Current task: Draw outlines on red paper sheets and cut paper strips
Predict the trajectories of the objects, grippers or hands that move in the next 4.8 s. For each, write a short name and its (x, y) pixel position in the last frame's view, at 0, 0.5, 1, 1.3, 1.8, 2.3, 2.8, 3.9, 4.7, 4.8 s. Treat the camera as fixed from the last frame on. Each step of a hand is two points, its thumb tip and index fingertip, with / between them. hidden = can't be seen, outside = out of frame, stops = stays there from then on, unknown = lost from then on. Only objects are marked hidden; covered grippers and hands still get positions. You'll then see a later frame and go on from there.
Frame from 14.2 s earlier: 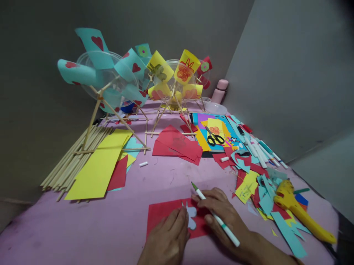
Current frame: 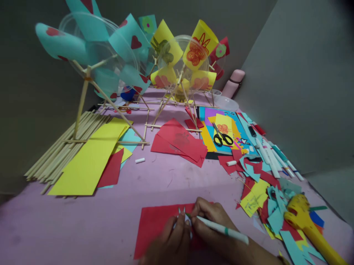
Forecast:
white marker with green tip: (220, 228) (220, 216) (216, 207) (213, 206) (215, 204) (218, 198) (219, 199) (219, 199) (228, 230) (228, 230)
right hand: (195, 221)/(197, 224) (195, 213)/(197, 217) (193, 214)/(198, 220) (191, 212)/(197, 221) (193, 211)/(200, 217) (197, 208)/(202, 214) (199, 209)/(204, 214) (199, 206)/(203, 214) (203, 220)/(196, 224) (204, 221)/(196, 224)

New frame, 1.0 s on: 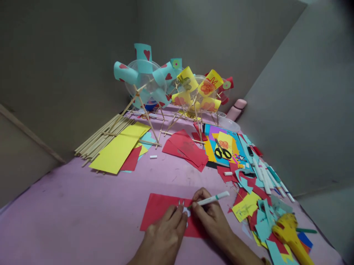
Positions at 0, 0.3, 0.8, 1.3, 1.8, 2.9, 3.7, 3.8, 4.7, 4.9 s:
white marker with green tip: (210, 199) (208, 199) (210, 197) (213, 193) (213, 195) (214, 195) (218, 219) (218, 218) (210, 206) (209, 207)
left hand: (171, 228)/(188, 214) (170, 229)/(188, 213) (170, 229)/(187, 214) (178, 220)/(190, 216) (175, 217)/(187, 215) (169, 224)/(186, 217) (173, 221)/(188, 214) (175, 221)/(188, 215) (171, 223)/(186, 215) (173, 221)/(186, 215)
right hand: (191, 202)/(194, 208) (190, 202)/(194, 210) (191, 200)/(197, 206) (195, 198)/(198, 203) (196, 200)/(200, 204) (197, 198)/(199, 204) (199, 208)/(192, 211) (199, 208)/(193, 211) (193, 203)/(195, 209) (192, 204)/(194, 210)

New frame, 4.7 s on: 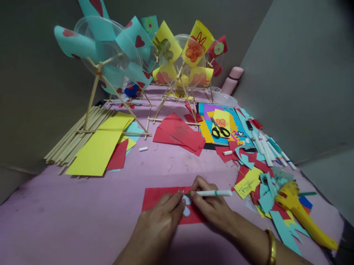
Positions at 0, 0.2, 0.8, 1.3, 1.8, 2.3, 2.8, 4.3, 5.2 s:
white marker with green tip: (210, 193) (209, 193) (209, 194) (210, 194) (209, 193) (211, 193) (213, 192) (218, 200) (218, 209)
left hand: (171, 215)/(186, 203) (173, 213)/(186, 203) (172, 213)/(186, 201) (173, 213)/(186, 203) (173, 214)/(186, 203) (175, 213)/(186, 203) (174, 213)/(186, 203) (176, 216)/(189, 203) (182, 212)/(189, 204)
right hand: (192, 192)/(194, 198) (191, 193)/(193, 199) (191, 194)/(194, 200) (192, 192)/(194, 199) (191, 194)/(194, 200) (194, 192)/(196, 199) (195, 192)/(198, 198) (200, 199)/(202, 205) (197, 206)/(198, 212)

